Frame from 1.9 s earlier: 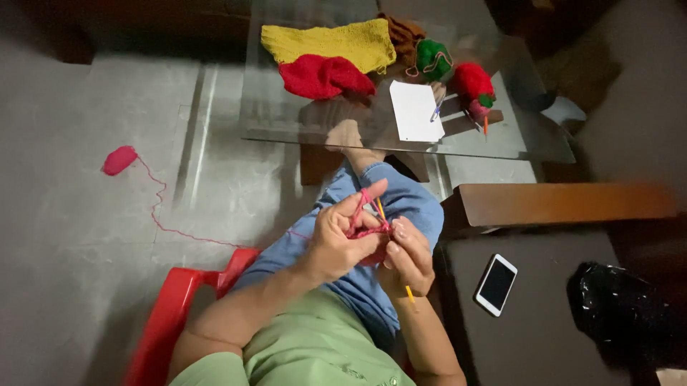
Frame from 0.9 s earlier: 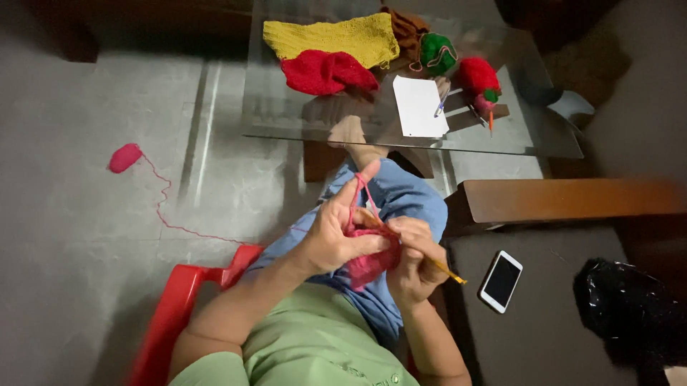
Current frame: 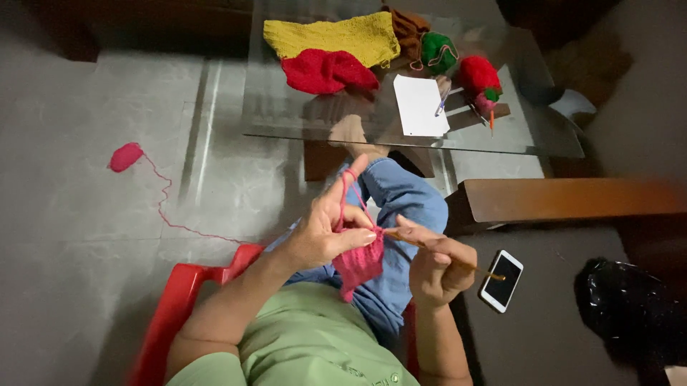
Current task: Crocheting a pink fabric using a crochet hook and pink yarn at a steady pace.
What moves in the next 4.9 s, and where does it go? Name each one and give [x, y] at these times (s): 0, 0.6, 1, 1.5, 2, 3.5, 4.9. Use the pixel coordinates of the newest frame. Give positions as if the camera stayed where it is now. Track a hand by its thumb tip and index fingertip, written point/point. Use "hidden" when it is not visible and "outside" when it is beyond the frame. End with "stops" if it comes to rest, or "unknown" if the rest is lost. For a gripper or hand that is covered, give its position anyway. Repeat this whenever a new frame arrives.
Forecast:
orange crochet hook: [442, 255] [434, 235] [409, 237] [422, 242] [442, 256] [441, 244] [436, 247]
pink crocheted fabric: [360, 261] [358, 267] [365, 251] [370, 252] [355, 244] [357, 259] [342, 267]
left hand: [375, 235]/[363, 154] [376, 245]/[386, 182] [379, 228]/[363, 168] [383, 234]/[360, 157] [375, 224]/[369, 165] [374, 249]/[361, 166] [366, 252]/[375, 181]
right hand: [448, 257]/[427, 254] [453, 232]/[434, 231] [404, 235]/[398, 227] [419, 245]/[414, 237] [445, 262]/[431, 248] [450, 245]/[432, 238] [454, 251]/[434, 244]

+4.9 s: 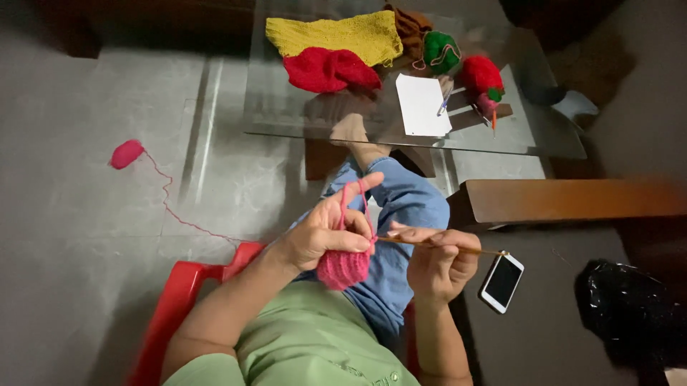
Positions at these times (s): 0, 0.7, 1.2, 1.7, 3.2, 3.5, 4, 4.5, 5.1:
orange crochet hook: [440, 246] [389, 218] [412, 212] [416, 231] [405, 240] [406, 238] [395, 274] [407, 251] [412, 249]
pink crocheted fabric: [345, 265] [347, 238] [332, 240] [334, 246] [340, 248] [349, 252] [339, 262] [340, 247] [328, 249]
left hand: [370, 251]/[379, 179] [359, 229]/[336, 160] [353, 236]/[344, 176] [393, 247]/[385, 194] [359, 228]/[339, 178] [347, 218]/[344, 234] [374, 255]/[355, 203] [382, 259]/[381, 194] [366, 267]/[382, 218]
right hand: [458, 250]/[438, 243] [377, 208]/[368, 218] [414, 206]/[406, 210] [426, 223]/[417, 225] [413, 234]/[404, 237] [412, 233]/[403, 236] [385, 268]/[379, 267] [418, 246]/[407, 248] [418, 244]/[408, 245]

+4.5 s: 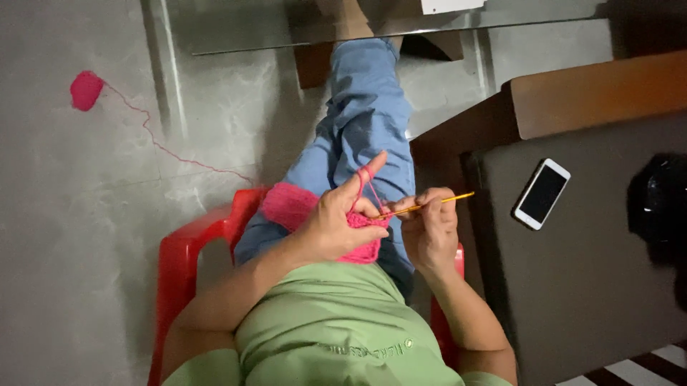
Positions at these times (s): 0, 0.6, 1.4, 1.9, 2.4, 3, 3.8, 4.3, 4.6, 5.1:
orange crochet hook: [423, 207] [429, 209] [431, 233] [454, 217] [450, 224] [400, 264] [452, 256] [433, 228] [434, 239] [425, 238]
pink crocheted fabric: [335, 225] [321, 224] [324, 222] [338, 229] [330, 223] [338, 233] [343, 247] [364, 237] [362, 246] [356, 256]
left hand: [390, 234]/[383, 144] [372, 238]/[387, 174] [373, 224]/[391, 176] [389, 238]/[398, 174] [387, 236]/[406, 185] [378, 219]/[385, 171] [386, 243]/[398, 179] [394, 257]/[399, 170] [403, 245]/[373, 149] [401, 246]/[392, 153]
right hand: [438, 201]/[424, 201] [438, 202]/[424, 203] [423, 227]/[394, 235] [465, 216]/[446, 214] [455, 223]/[441, 223] [397, 242]/[388, 222] [462, 266]/[443, 255] [443, 226]/[429, 225] [431, 236]/[425, 233] [429, 251]/[417, 237]

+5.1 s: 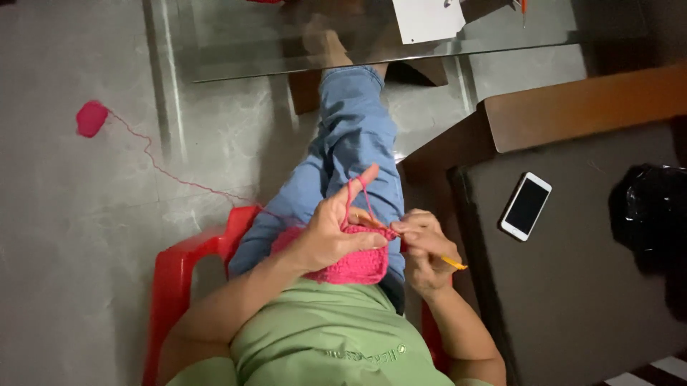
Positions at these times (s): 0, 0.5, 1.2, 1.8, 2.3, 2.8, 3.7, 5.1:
orange crochet hook: [410, 239] [437, 242] [419, 238] [414, 238] [440, 240] [426, 228] [436, 248] [439, 232]
pink crocheted fabric: [346, 257] [332, 256] [353, 249] [348, 257] [334, 255] [340, 258] [327, 261] [380, 250]
left hand: [387, 246]/[376, 160] [371, 237]/[385, 187] [395, 245]/[386, 171] [387, 246]/[388, 170] [367, 237]/[386, 192] [377, 242]/[393, 200] [361, 250]/[389, 216] [368, 232]/[350, 231]
right hand: [414, 251]/[403, 239] [448, 246]/[431, 240] [421, 244]/[409, 235] [419, 248]/[409, 237] [456, 245]/[438, 240] [443, 227]/[428, 223] [450, 251]/[433, 248] [454, 225]/[441, 226]

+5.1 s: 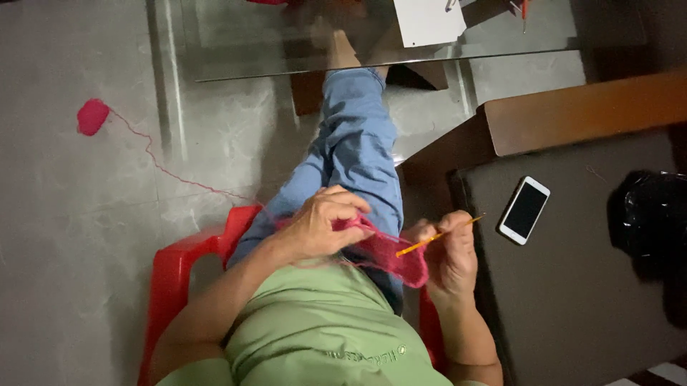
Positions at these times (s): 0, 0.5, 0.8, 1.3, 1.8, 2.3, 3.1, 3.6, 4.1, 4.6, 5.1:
orange crochet hook: [440, 235] [382, 221] [347, 221] [293, 236] [336, 225] [350, 236] [337, 277] [295, 293] [335, 331] [321, 287] [334, 268]
pink crocheted fabric: [381, 251] [342, 262] [303, 262] [253, 248] [239, 288] [243, 287] [236, 285] [253, 289] [239, 296] [251, 313] [274, 301]
left hand: [370, 233]/[352, 232] [329, 259]/[337, 145] [208, 255]/[219, 260] [273, 229]/[238, 135] [273, 285]/[259, 185] [275, 274]/[281, 200] [262, 270]/[279, 228] [273, 271]/[277, 197] [270, 285]/[287, 217] [284, 299]/[296, 242] [261, 300]/[284, 234]
right hand: [455, 228]/[443, 228] [392, 212]/[379, 212] [364, 208]/[350, 212] [277, 238]/[283, 242] [358, 223]/[345, 217] [361, 233]/[349, 228] [331, 279]/[324, 274] [275, 284]/[276, 286] [324, 345]/[312, 313] [312, 292]/[305, 274] [345, 276]/[336, 266]

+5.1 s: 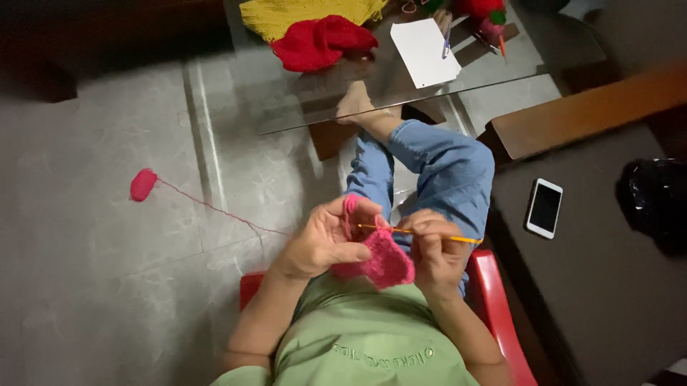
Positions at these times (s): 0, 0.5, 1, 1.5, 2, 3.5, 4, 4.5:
orange crochet hook: [420, 233] [441, 232] [432, 241] [440, 250] [390, 249] [435, 240] [435, 241] [401, 253]
pink crocheted fabric: [382, 261] [393, 262] [385, 273] [375, 268] [360, 263] [396, 274] [400, 274] [370, 262]
left hand: [373, 259]/[379, 209] [365, 242]/[348, 239] [364, 282]/[339, 158] [393, 273]/[379, 181] [382, 246]/[365, 181] [377, 244]/[362, 249] [312, 248]/[362, 194] [377, 237]/[340, 171]
right hand: [432, 235]/[420, 233] [456, 226]/[443, 226] [447, 237]/[432, 237] [438, 248]/[426, 247] [387, 259]/[382, 253] [450, 233]/[440, 234] [453, 236]/[440, 234] [396, 251]/[383, 246]

